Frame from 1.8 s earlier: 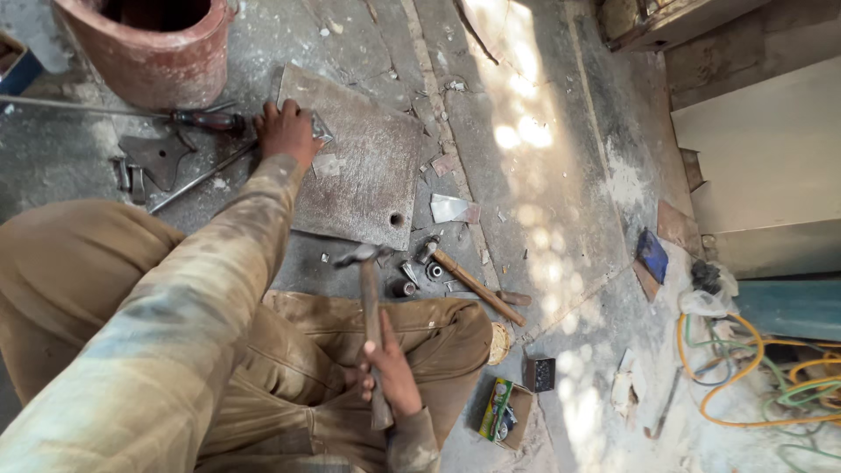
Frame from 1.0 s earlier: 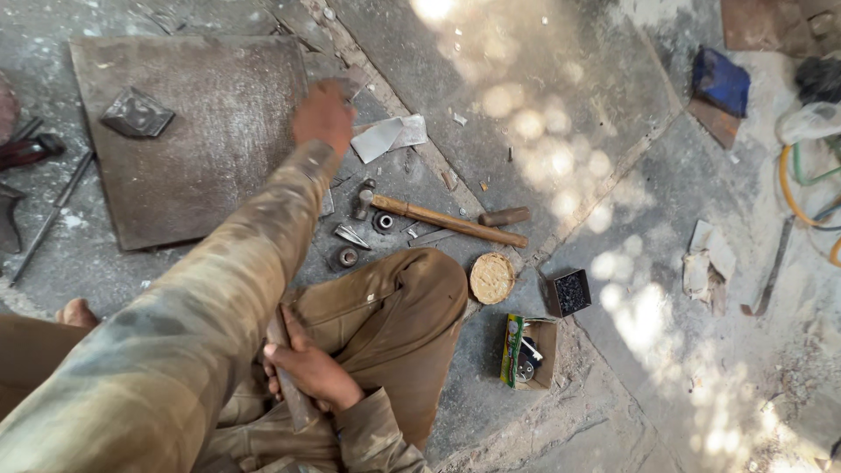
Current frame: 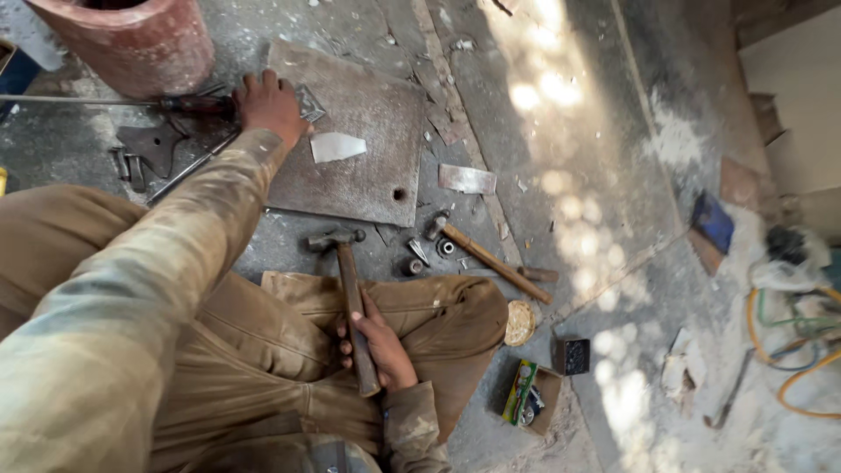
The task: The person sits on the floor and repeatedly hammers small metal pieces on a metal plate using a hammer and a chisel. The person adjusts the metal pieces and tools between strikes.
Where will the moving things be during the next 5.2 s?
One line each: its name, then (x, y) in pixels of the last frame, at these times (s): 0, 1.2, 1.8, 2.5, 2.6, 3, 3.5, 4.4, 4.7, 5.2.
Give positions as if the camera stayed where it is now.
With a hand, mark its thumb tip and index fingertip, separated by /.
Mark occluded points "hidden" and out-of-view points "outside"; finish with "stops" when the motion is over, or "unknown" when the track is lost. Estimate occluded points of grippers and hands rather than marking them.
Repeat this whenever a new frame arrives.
ball-peen hammer with dark wooden handle: (352, 300) (406, 160) (422, 156) (386, 257) (368, 296) (341, 300) (343, 301) (347, 179) (460, 127) (425, 164)
small dark metal block: (304, 105) (324, 139) (341, 139) (321, 116) (301, 107) (279, 101) (294, 99) (297, 140) (308, 141) (307, 136)
tapered sheet metal piece: (338, 147) (338, 147) (338, 147) (338, 147) (338, 147) (321, 144) (303, 135) (303, 135) (303, 135) hidden
left hand: (312, 129)/(284, 91) (322, 154)/(318, 134) (331, 144)/(334, 139) (325, 136)/(313, 110) (308, 129)/(296, 103) (320, 150)/(310, 126) (302, 122)/(279, 87) (293, 161)/(287, 136) (307, 156)/(305, 135) (309, 157)/(310, 141)
right hand: (354, 315)/(359, 286) (384, 205)/(423, 173) (397, 196)/(439, 168) (373, 281)/(399, 249) (357, 317)/(382, 283) (341, 319)/(344, 289) (341, 318)/(347, 288) (334, 215)/(360, 173) (374, 195)/(436, 160) (382, 209)/(433, 177)

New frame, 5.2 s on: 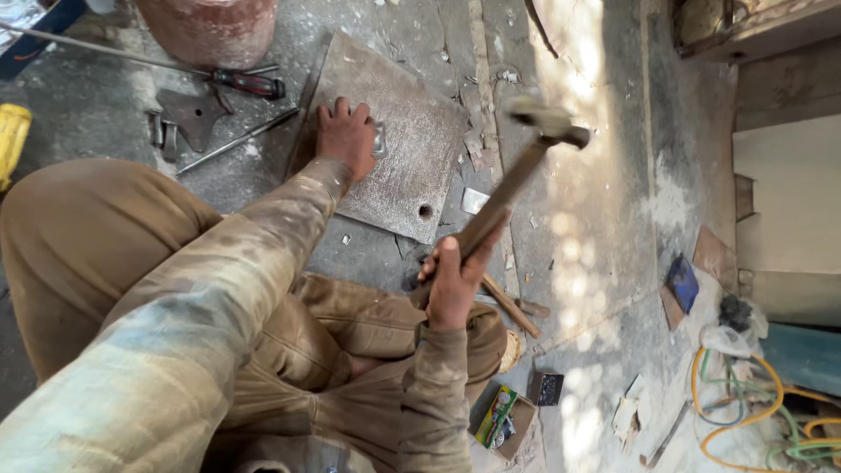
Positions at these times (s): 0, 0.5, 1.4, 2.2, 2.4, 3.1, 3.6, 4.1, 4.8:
ball-peen hammer with dark wooden handle: (499, 204) (414, 240) (365, 326) (374, 338) (375, 326) (368, 318) (431, 264) (419, 195) (440, 211)
small dark metal block: (371, 138) (372, 137) (353, 92) (353, 92) (353, 92) (350, 93) (363, 133) (367, 136) (397, 147)
tapered sheet metal piece: hidden hidden (455, 162) (490, 161) stops
long rectangular sheet metal strip: (478, 202) (478, 202) (478, 202) (521, 203) (489, 144) (411, 157) stops
left hand: (362, 156)/(366, 140) (369, 152)/(364, 128) (442, 168)/(426, 145) (476, 202)/(479, 179) (429, 149)/(422, 120) (346, 108)/(335, 77) (357, 154)/(360, 122) (353, 135)/(360, 116) (387, 163)/(383, 141)
right hand: (448, 240)/(500, 217) (394, 265)/(426, 234) (365, 351)/(368, 311) (370, 347)/(372, 307) (374, 349)/(376, 309) (375, 336)/(374, 308) (407, 300)/(434, 270) (394, 222)/(428, 193) (415, 234)/(452, 206)

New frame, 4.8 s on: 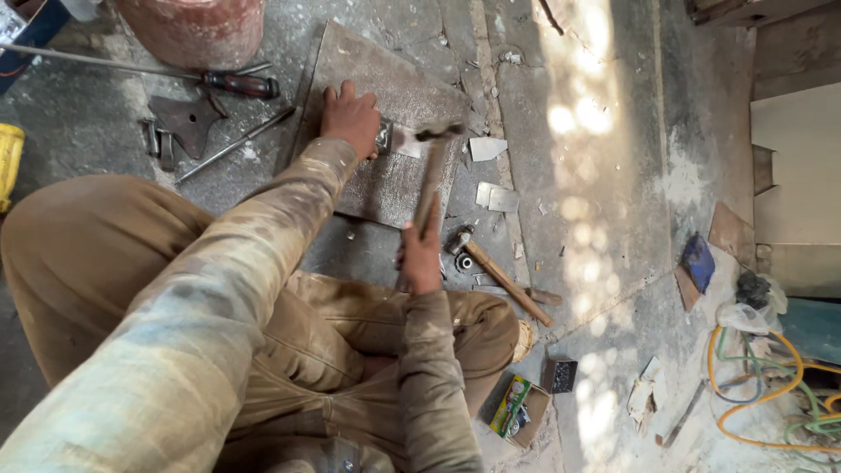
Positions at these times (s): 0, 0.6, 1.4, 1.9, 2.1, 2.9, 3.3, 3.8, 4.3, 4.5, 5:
ball-peen hammer with dark wooden handle: (426, 197) (429, 195) (454, 200) (426, 242) (426, 258) (428, 254) (428, 253) (421, 255) (383, 193) (388, 179) (453, 158)
small dark metal block: (378, 134) (389, 138) (399, 137) (391, 156) (396, 164) (390, 200) (390, 200) (382, 203) (296, 133) (301, 138) (311, 129)
long rectangular sheet metal strip: (402, 142) (402, 142) (402, 142) (402, 142) (402, 142) (392, 132) (351, 128) (338, 126) stops
left hand: (371, 151)/(365, 129) (382, 160)/(377, 130) (389, 162)/(382, 148) (373, 185)/(372, 182) (379, 180)/(379, 155) (345, 138)/(341, 115) (307, 110)/(308, 97) (382, 222)/(379, 185) (292, 148)/(290, 115) (293, 140)/(293, 121) (307, 140)/(309, 116)
right hand: (402, 222)/(438, 191) (411, 221)/(452, 187) (419, 245)/(464, 218) (405, 275)/(435, 243) (408, 281)/(435, 254) (415, 272)/(437, 246) (414, 270)/(437, 247) (405, 276)/(433, 250) (364, 262)/(410, 211) (357, 240)/(405, 202) (388, 232)/(451, 194)

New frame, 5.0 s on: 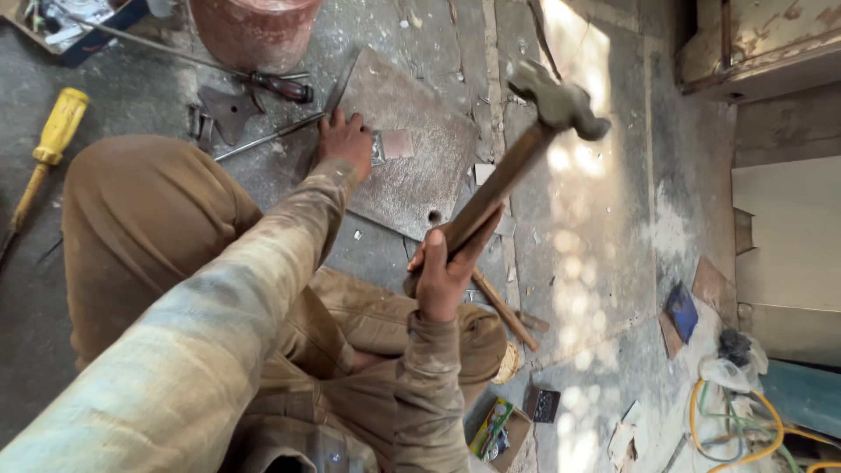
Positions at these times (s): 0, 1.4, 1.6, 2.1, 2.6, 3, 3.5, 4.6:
ball-peen hammer with dark wooden handle: (502, 181) (352, 317) (342, 341) (350, 245) (368, 315) (369, 319) (396, 294) (627, 229)
small dark metal block: (372, 147) hidden (430, 213) (430, 213) (430, 213) (400, 216) (374, 152) (382, 147)
long rectangular sheet metal strip: (393, 143) (462, 195) (517, 174) stops
small rectangular sheet metal piece: (517, 230) (517, 230) (517, 230) (532, 226) (410, 164) (388, 159) (388, 159) hidden
left hand: (361, 158)/(366, 139) (445, 191)/(446, 181) (498, 180)/(501, 167) (503, 232)/(506, 207) (371, 166)/(375, 137) (394, 219)/(391, 195) (367, 169)/(366, 134) (375, 167)/(374, 142)
right hand: (436, 238)/(495, 213) (346, 342)/(356, 305) (340, 344)/(351, 308) (331, 341)/(329, 315) (366, 335)/(375, 303) (372, 332)/(370, 306) (383, 305)/(418, 271) (508, 221)/(585, 226)

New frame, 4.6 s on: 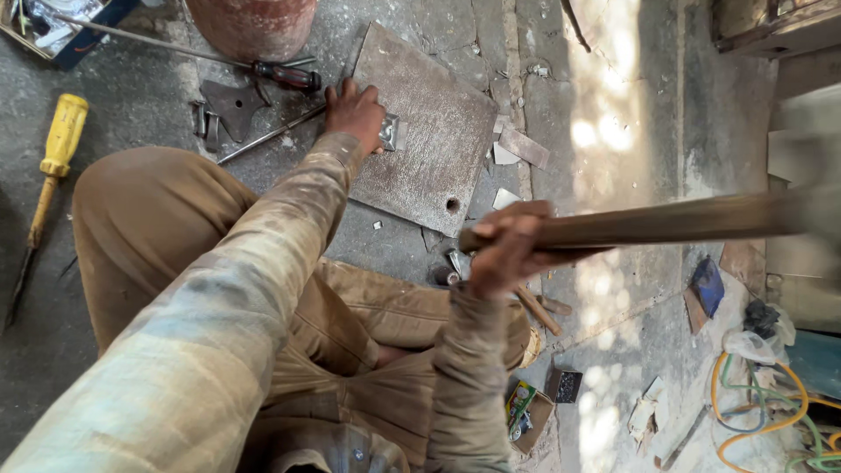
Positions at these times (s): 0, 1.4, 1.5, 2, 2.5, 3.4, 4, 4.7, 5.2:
ball-peen hammer with dark wooden handle: (657, 223) (450, 216) (452, 246) (444, 274) (441, 274) (408, 181) (428, 189) (386, 331) (374, 318)
small dark metal block: (384, 133) (401, 137) (402, 144) (407, 203) (407, 203) (383, 133) (408, 137) (420, 207) (420, 207)
small rectangular sheet metal piece: hidden hidden hidden (399, 144) (388, 128) hidden hidden (389, 147) (485, 171)
left hand: (378, 154)/(375, 126) (393, 155)/(387, 136) (394, 168)/(396, 132) (386, 156)/(387, 121) (409, 201)/(397, 179) (377, 149)/(375, 126) (404, 150)/(401, 129) (376, 160)/(374, 124) (475, 168)/(477, 143)
right hand: (523, 216)/(609, 219) (425, 250)/(462, 220) (426, 274)/(464, 245) (436, 293)/(437, 277) (434, 289)/(443, 263) (393, 221)/(423, 182) (418, 222)/(456, 195) (388, 351)/(395, 317) (371, 341)/(377, 304)

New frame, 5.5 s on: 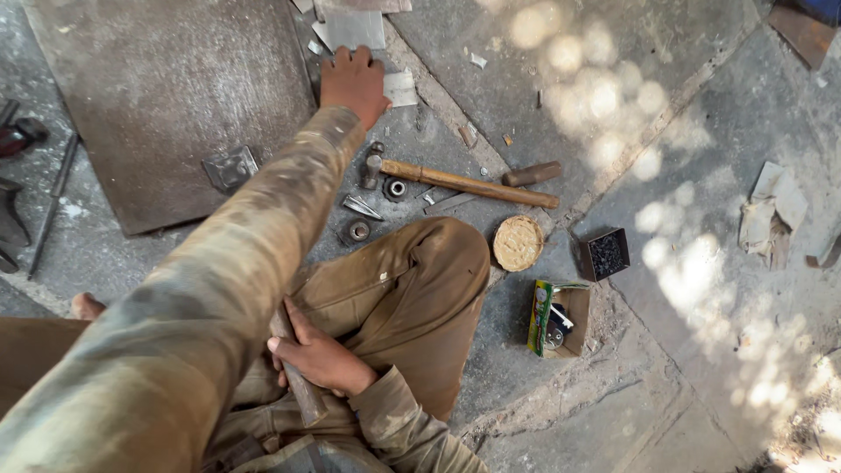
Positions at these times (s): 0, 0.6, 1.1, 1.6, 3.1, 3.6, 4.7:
ball-peen hammer with dark wooden handle: (289, 348) (305, 318) (303, 322) (267, 253) (268, 62) (281, 142) (304, 309)
small dark metal block: (230, 169) (230, 169) (247, 200) (166, 149) (200, 114) (211, 113) (133, 89)
small rectangular sheet metal piece: (397, 89) (216, 122) (165, 159) (165, 159) hidden hidden (181, 146)
left hand: (386, 98)/(372, 65) (234, 145)/(203, 119) (277, 206)/(251, 173) (207, 167)/(175, 128) (228, 136)/(203, 101) (227, 133)/(209, 112) (215, 134)/(200, 113)
right hand: (271, 343)/(284, 295) (299, 345)/(307, 298) (305, 339)/(307, 301) (271, 311)/(292, 245) (241, 204)/(303, 127) (279, 219)/(314, 154) (311, 335)/(309, 295)

